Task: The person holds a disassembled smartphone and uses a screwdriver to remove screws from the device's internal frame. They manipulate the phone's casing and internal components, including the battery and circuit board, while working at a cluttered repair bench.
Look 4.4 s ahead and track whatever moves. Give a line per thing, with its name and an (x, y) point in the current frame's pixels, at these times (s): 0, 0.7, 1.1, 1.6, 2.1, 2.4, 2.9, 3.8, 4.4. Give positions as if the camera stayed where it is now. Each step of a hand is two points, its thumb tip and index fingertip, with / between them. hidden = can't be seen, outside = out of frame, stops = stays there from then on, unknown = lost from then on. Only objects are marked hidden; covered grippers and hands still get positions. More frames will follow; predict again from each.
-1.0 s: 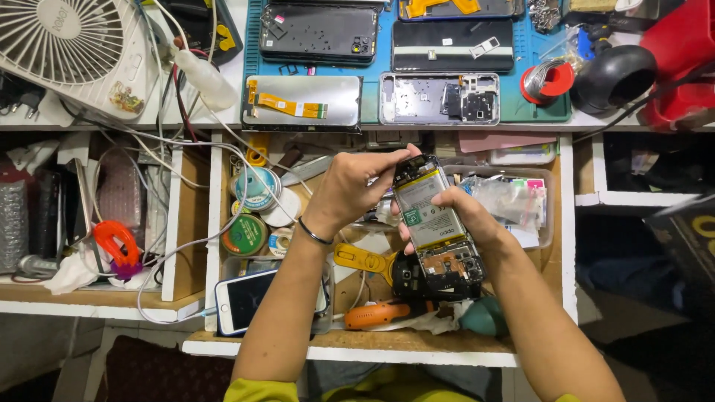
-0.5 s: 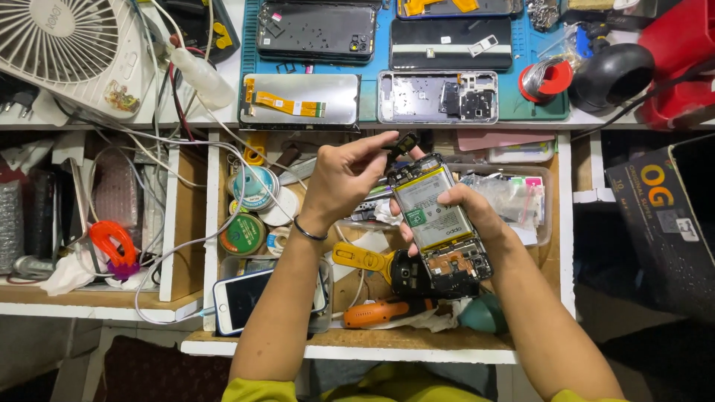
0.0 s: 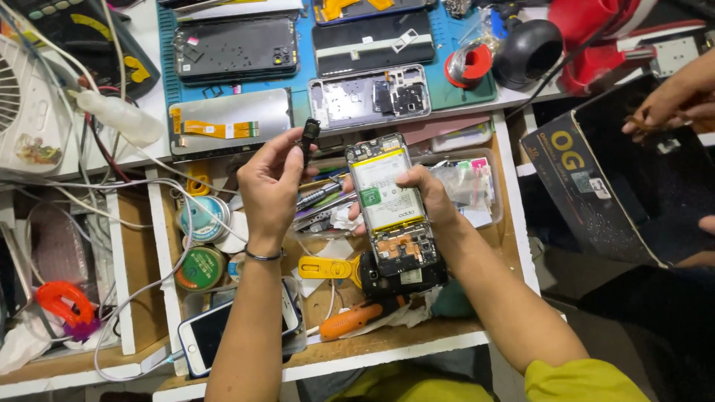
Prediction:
disassembled smartphone with exposed battery: (391, 205) (397, 185) (390, 194) (384, 206) (391, 200) (396, 189) (410, 175) (425, 163) (436, 155)
small black phone component: (309, 134) (316, 138) (322, 140) (330, 143) hidden hidden hidden hidden hidden
left hand: (298, 152)/(301, 130) (306, 157)/(308, 133) (312, 155)/(309, 131) (318, 160)/(315, 133) (338, 183)/(345, 160) (332, 187)/(344, 165) (330, 184)/(343, 164) (318, 155)/(322, 140) (332, 177)/(336, 170)
right hand: (395, 179)/(345, 160) (411, 162)/(371, 138) (403, 177)/(351, 159) (397, 186)/(343, 177) (410, 171)/(354, 163) (432, 140)/(362, 152) (464, 132)/(390, 128) (487, 133)/(417, 114) (498, 133)/(448, 98)

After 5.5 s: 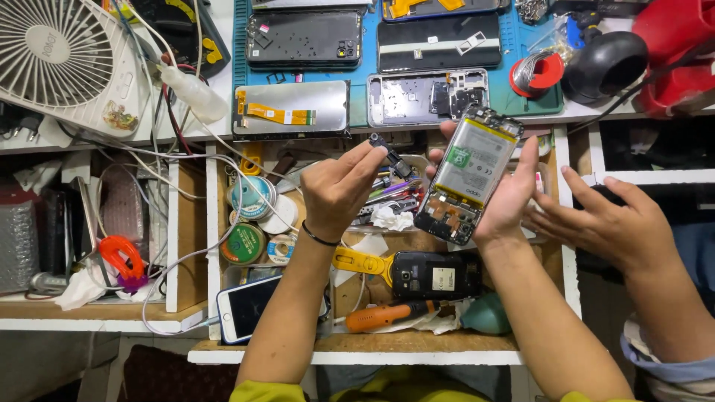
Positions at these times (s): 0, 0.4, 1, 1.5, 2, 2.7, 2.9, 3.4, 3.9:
disassembled smartphone with exposed battery: (469, 174) (473, 171) (500, 161) (507, 158) (506, 159) (496, 162) (497, 157) (393, 154) (395, 210)
small black phone component: (387, 152) (400, 125) (418, 89) hidden hidden hidden hidden hidden hidden
left hand: (373, 160)/(385, 152) (351, 142)/(352, 139) (406, 103)/(409, 103) (416, 109)/(417, 104) (423, 92)/(418, 90) (422, 181)/(449, 206) (412, 175)/(442, 174) (297, 143)/(339, 118) (342, 150)/(364, 123)
right hand: (536, 146)/(470, 121) (541, 143)/(476, 119) (569, 134)/(514, 103) (575, 135)/(523, 101) (574, 133)/(519, 101) (569, 146)/(513, 105) (578, 144)/(520, 102) (507, 157)/(417, 137) (435, 169)/(356, 199)

